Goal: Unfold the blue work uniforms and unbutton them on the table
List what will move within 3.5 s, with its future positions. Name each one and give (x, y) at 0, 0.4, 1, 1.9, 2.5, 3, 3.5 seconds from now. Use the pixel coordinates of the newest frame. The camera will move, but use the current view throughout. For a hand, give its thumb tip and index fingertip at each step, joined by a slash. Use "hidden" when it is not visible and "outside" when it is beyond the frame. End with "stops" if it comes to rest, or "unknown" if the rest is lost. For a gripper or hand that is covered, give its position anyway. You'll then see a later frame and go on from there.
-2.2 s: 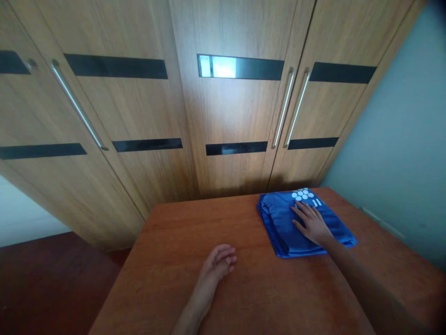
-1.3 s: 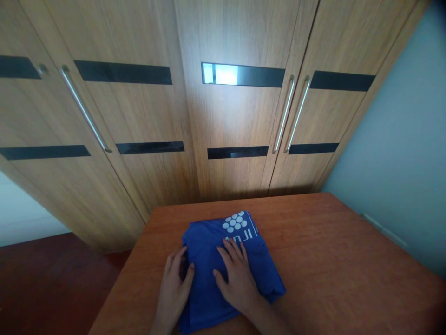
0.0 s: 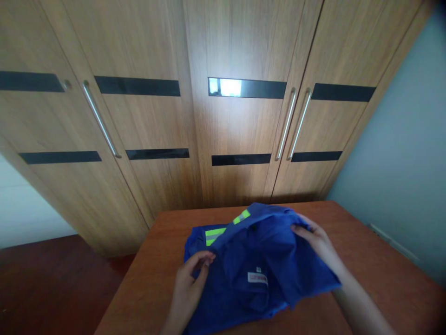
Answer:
blue work shirt with reflective stripe: (256, 262) (257, 267) (256, 266) (255, 277) (252, 258) (252, 267) (255, 266)
left hand: (210, 259)/(214, 256) (206, 274)/(209, 258) (217, 326)/(231, 303) (201, 308)/(216, 290) (212, 207)/(213, 198) (201, 257)/(205, 249) (161, 233)/(157, 227)
right hand: (290, 225)/(284, 216) (348, 232)/(342, 227) (310, 296)/(283, 264) (312, 304)/(292, 288) (271, 201)/(265, 189) (287, 254)/(282, 245) unknown

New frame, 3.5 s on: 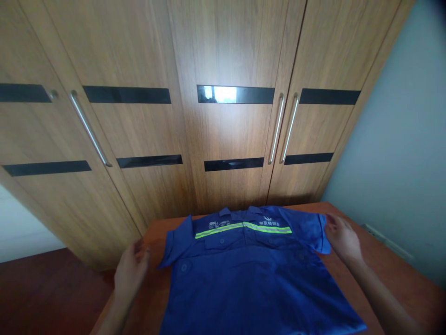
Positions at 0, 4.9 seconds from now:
blue work shirt with reflective stripe: (251, 274) (235, 281)
left hand: (152, 244)/(149, 238) (229, 313)/outside

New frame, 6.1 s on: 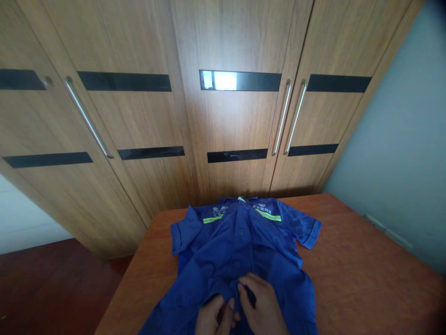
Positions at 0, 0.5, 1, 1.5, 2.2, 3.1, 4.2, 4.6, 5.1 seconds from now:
right hand: (242, 283)/(236, 290) (282, 259)/(277, 257) (249, 279)/(240, 258) (250, 277)/(242, 277) (247, 274)/(237, 267) (252, 267)/(243, 255) (247, 262)/(240, 262) (247, 262)/(240, 255) (275, 244)/(270, 239)

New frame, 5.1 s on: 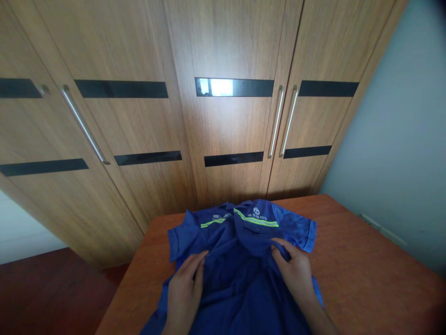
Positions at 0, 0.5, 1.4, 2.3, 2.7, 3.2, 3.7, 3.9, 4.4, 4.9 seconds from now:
left hand: (204, 263)/(209, 254) (205, 270)/(215, 253) (234, 261)/(240, 248) (214, 249)/(219, 243) (196, 269)/(205, 263) (223, 268)/(230, 257) (229, 260)/(233, 252) (233, 262)/(236, 252) (231, 260)/(236, 252) (224, 263)/(233, 263)
right hand: (273, 246)/(268, 241) (261, 252)/(253, 240) (248, 252)/(242, 251) (264, 238)/(258, 234) (271, 249)/(262, 242) (239, 266)/(232, 257) (243, 257)/(236, 251) (244, 254)/(238, 250) (244, 254)/(239, 251) (244, 258)/(237, 257)

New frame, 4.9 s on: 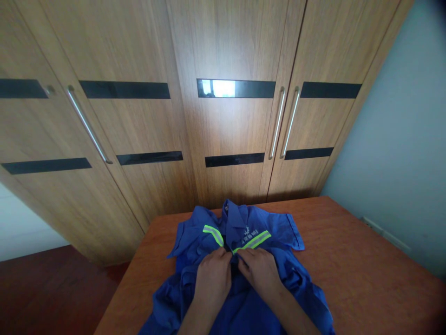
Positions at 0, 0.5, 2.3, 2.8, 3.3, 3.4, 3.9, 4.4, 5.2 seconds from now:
blue work shirt with reflective stripe: (236, 268) (236, 269) (216, 259) (109, 241) (159, 260) (157, 260) (156, 253) stops
blue work shirt with reflective stripe: hidden hidden (259, 269) (221, 273) (251, 261) (251, 261) (252, 258) (253, 262) (253, 266)
left hand: (224, 263)/(232, 264) (226, 268)/(239, 261) (208, 273)/(207, 265) (121, 237)/(112, 234) (159, 239)/(147, 228) (158, 240)/(141, 227) (166, 263)/(165, 250) (199, 288)/(199, 271) (218, 269)/(219, 258)
right hand: (244, 259)/(236, 258) (243, 256)/(235, 255) (208, 274)/(200, 262) (240, 276)/(233, 258) (264, 259)/(257, 246) (263, 260)/(256, 247) (236, 311)/(228, 268) (243, 298)/(229, 285) (234, 287)/(230, 265)

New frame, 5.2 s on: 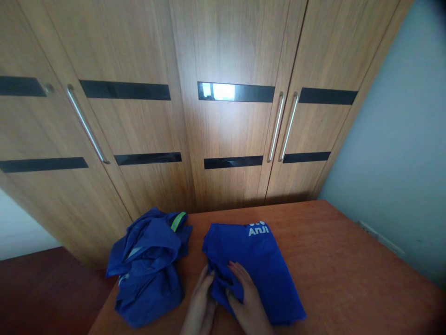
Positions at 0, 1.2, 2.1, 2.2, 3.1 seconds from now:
blue work shirt with reflective stripe: (251, 270) (253, 278) (255, 263) (255, 260) (257, 268)
left hand: (215, 273)/(217, 261) (181, 302)/(183, 275) (207, 207)/(206, 196) (210, 211)/(208, 198) (207, 237)/(210, 238)
right hand: (231, 291)/(228, 269) (320, 279)/(303, 256) (290, 200)/(285, 189) (283, 204)/(280, 190) (302, 221)/(299, 221)

